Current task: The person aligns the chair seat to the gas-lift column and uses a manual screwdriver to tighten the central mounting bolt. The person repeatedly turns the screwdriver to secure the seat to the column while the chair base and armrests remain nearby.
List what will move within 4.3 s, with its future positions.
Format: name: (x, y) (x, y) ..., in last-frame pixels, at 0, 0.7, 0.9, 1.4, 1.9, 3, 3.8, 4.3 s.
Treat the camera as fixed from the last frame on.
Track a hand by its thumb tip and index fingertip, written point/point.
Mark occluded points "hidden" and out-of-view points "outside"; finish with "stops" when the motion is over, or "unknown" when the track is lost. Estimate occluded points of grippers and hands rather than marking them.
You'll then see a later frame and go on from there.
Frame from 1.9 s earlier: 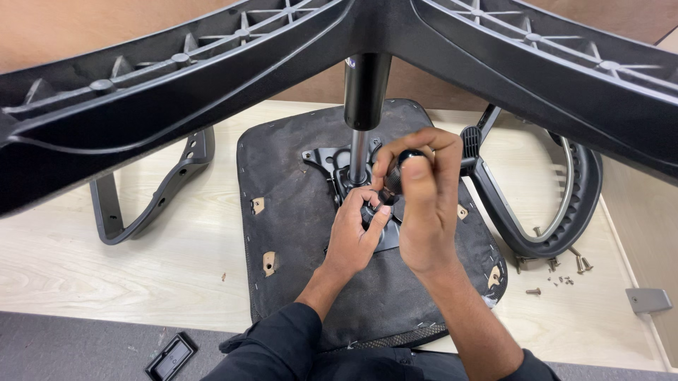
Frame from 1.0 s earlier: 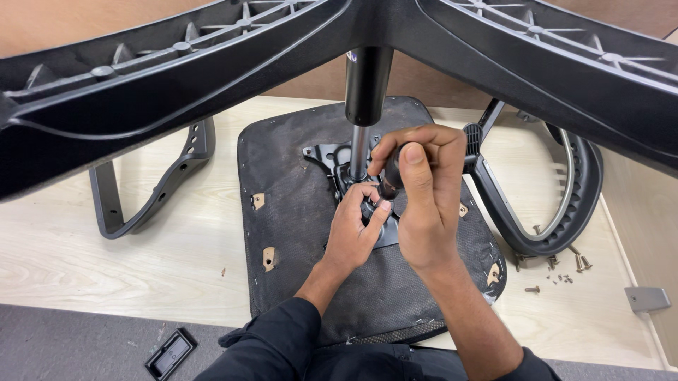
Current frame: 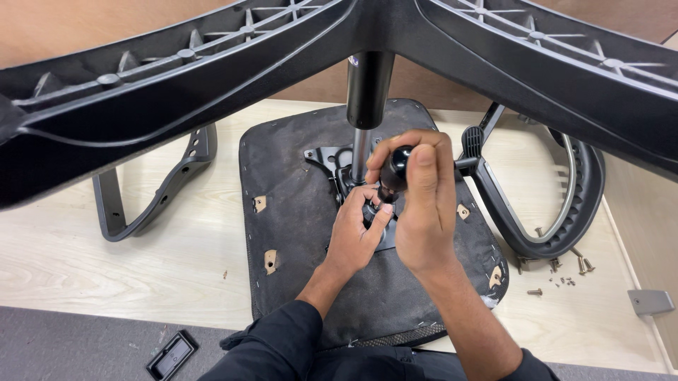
right hand: (423, 152)/(400, 147) (417, 157)/(401, 154) (410, 156)/(406, 151) (413, 157)/(406, 148) (418, 154)/(415, 152) (430, 152)/(400, 151) (420, 152)/(416, 152) (426, 150)/(419, 149)

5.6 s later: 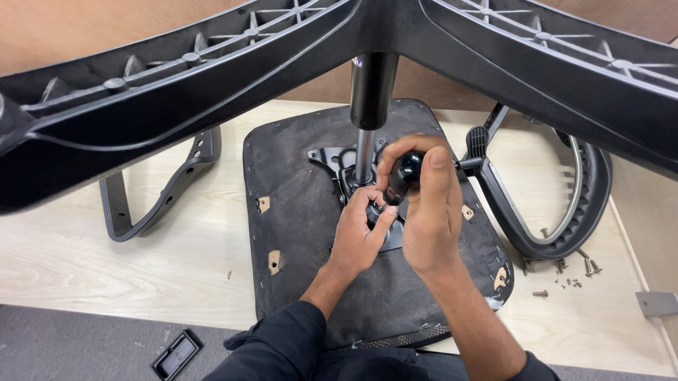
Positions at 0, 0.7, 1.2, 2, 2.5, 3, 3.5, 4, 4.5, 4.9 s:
black-handled screwdriver: (398, 185) (396, 184) (400, 182) (397, 184) (399, 184) (402, 184) (437, 186) (475, 235) (388, 253) (345, 254)
left hand: (392, 208)/(381, 204) (392, 208)/(381, 203) (394, 209)/(383, 204) (392, 208)/(382, 203) (392, 208)/(382, 204) (392, 209)/(382, 203) (395, 208)/(383, 202) (397, 243)/(363, 203) (359, 268)/(345, 246) (357, 264)/(339, 238)
right hand: (435, 155)/(398, 156) (420, 154)/(414, 148) (427, 148)/(415, 153) (434, 146)/(400, 151) (431, 154)/(408, 149) (442, 147)/(411, 150) (470, 143)/(468, 149) (501, 197)/(511, 202) (397, 231)/(404, 226) (354, 218)/(356, 216)

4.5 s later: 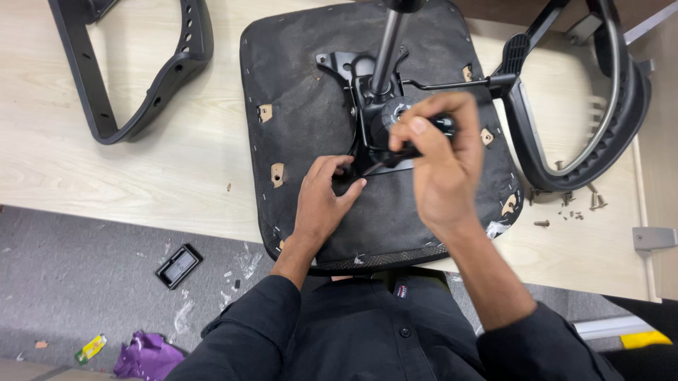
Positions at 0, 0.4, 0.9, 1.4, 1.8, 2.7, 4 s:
black-handled screwdriver: (403, 148) (353, 155) (355, 149) (357, 143) (352, 138) (356, 131) (343, 135)
left hand: (362, 183)/(349, 159) (360, 181)/(342, 153) (356, 179)/(348, 168) (356, 178)/(347, 171) stops
right hand: (416, 123)/(425, 117) (366, 113)/(368, 112) (350, 115)/(359, 111) (353, 113)/(356, 117) (354, 112)/(352, 122) (349, 121)/(352, 112) (349, 119)/(335, 118)

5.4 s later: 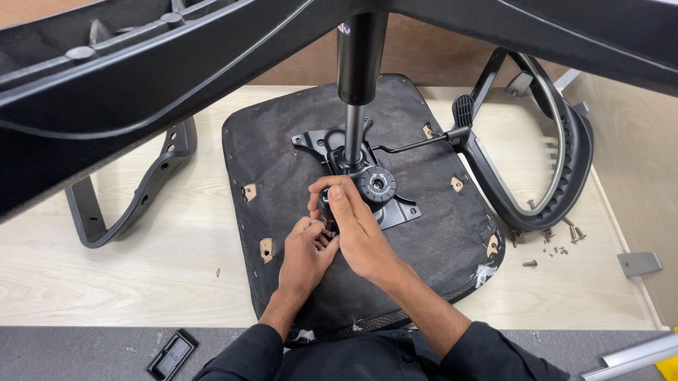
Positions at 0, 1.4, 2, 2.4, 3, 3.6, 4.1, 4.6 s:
right hand: (333, 192)/(313, 193) (327, 197)/(313, 193) (320, 203)/(320, 194) (322, 200)/(320, 190) (322, 199)/(317, 197) (327, 193)/(313, 201) stops

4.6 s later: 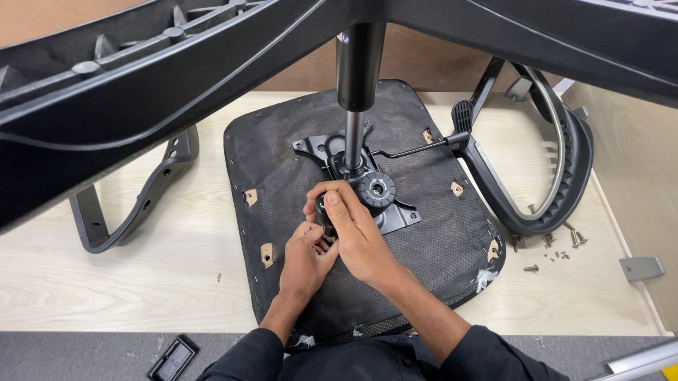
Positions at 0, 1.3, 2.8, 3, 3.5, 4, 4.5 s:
left hand: (341, 240)/(328, 244) (340, 242)/(330, 242) (339, 243)/(333, 238) (339, 242)/(337, 228) stops
right hand: (328, 196)/(310, 200) (322, 201)/(317, 196) (320, 209)/(315, 196) (316, 209)/(318, 199) (315, 212)/(313, 199) (317, 207)/(319, 190) (315, 208)/(318, 195)

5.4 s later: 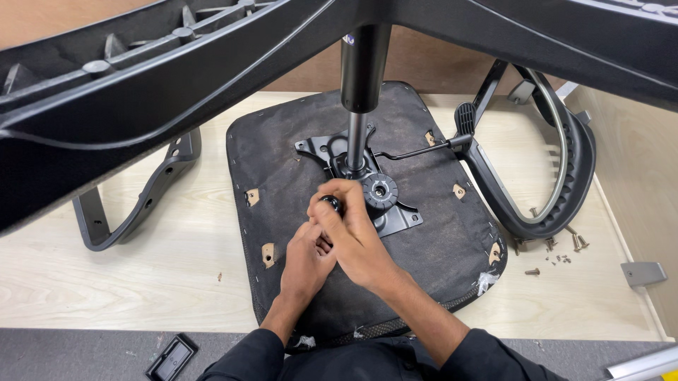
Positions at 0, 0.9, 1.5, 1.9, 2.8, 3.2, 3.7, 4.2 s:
right hand: (320, 209)/(318, 197) (331, 198)/(315, 195) (322, 203)/(319, 195) (324, 204)/(318, 197) (332, 200)/(312, 204) stops

